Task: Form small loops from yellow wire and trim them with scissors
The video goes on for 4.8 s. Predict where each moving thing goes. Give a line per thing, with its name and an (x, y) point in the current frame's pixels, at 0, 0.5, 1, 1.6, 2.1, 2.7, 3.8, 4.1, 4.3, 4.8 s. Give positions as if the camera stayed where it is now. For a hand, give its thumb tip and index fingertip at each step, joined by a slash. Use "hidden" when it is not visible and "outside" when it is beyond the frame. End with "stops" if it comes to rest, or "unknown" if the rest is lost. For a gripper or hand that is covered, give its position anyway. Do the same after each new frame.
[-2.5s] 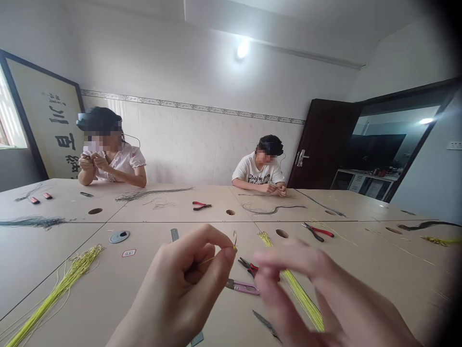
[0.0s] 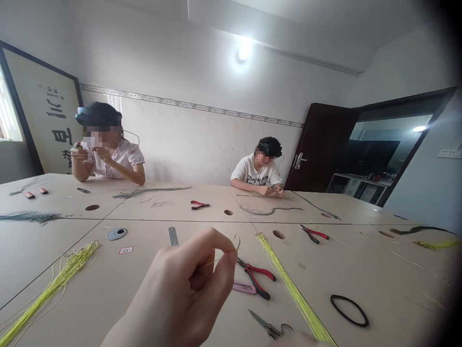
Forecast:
short yellow wire with loop: (238, 250) (237, 247) (237, 246) (234, 248) (236, 246) (231, 241) (227, 238) (226, 245) (219, 242) (160, 212)
steel ruler: (173, 238) (173, 238) (173, 238) (173, 238) (173, 238) (173, 238) (173, 238) (173, 238) (173, 238) outside
left hand: (220, 254)/(226, 277) (221, 254)/(226, 274) (218, 254)/(224, 271) (220, 253)/(225, 272) (224, 251)/(225, 276) (218, 249)/(219, 271) (216, 251)/(217, 270) (211, 265)/(213, 272) (207, 273)/(209, 277) (160, 229)/(154, 245)

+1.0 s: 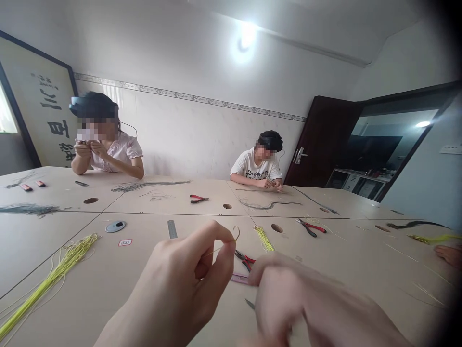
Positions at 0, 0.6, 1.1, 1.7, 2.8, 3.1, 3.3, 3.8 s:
short yellow wire with loop: (236, 239) (233, 241) (234, 238) (229, 233) (226, 231) (224, 237) (217, 235) (153, 203)
steel ruler: (173, 230) (173, 230) (173, 230) (173, 230) (173, 230) (173, 230) (173, 230) (170, 340)
left hand: (216, 247)/(222, 263) (218, 245)/(223, 265) (222, 244)/(223, 269) (216, 242)/(217, 264) (214, 243)/(215, 263) (208, 257)/(210, 265) (205, 266)/(206, 271) (155, 220)/(147, 237)

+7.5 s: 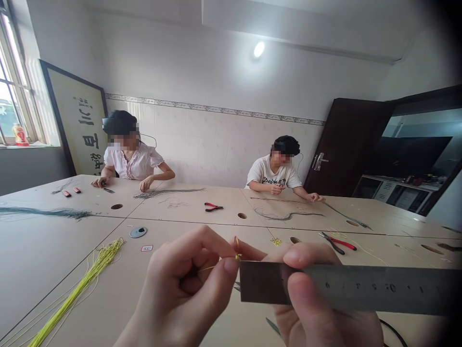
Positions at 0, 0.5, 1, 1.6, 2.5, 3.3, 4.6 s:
short yellow wire with loop: (237, 253) (241, 258) outside (221, 235) (245, 253) (247, 256) (247, 257)
steel ruler: hidden hidden (363, 269) (368, 267) (362, 280) stops
left hand: (227, 250)/(225, 283) (232, 259)/(238, 292) (242, 292)/(259, 334) (215, 244)/(230, 257) (241, 251)/(241, 282) (241, 250)/(242, 286) (239, 250)/(240, 286)

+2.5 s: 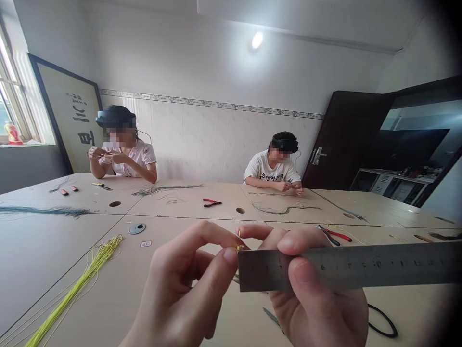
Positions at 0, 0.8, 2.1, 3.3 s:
steel ruler: (354, 267) (352, 267) (352, 269) (379, 231)
left hand: (234, 242)/(235, 273) (235, 242)/(236, 276) (232, 242)/(234, 277) (234, 240)/(227, 262)
right hand: (298, 259)/(289, 253) (301, 257)/(293, 255) (304, 258)/(295, 255) (289, 234)/(279, 236)

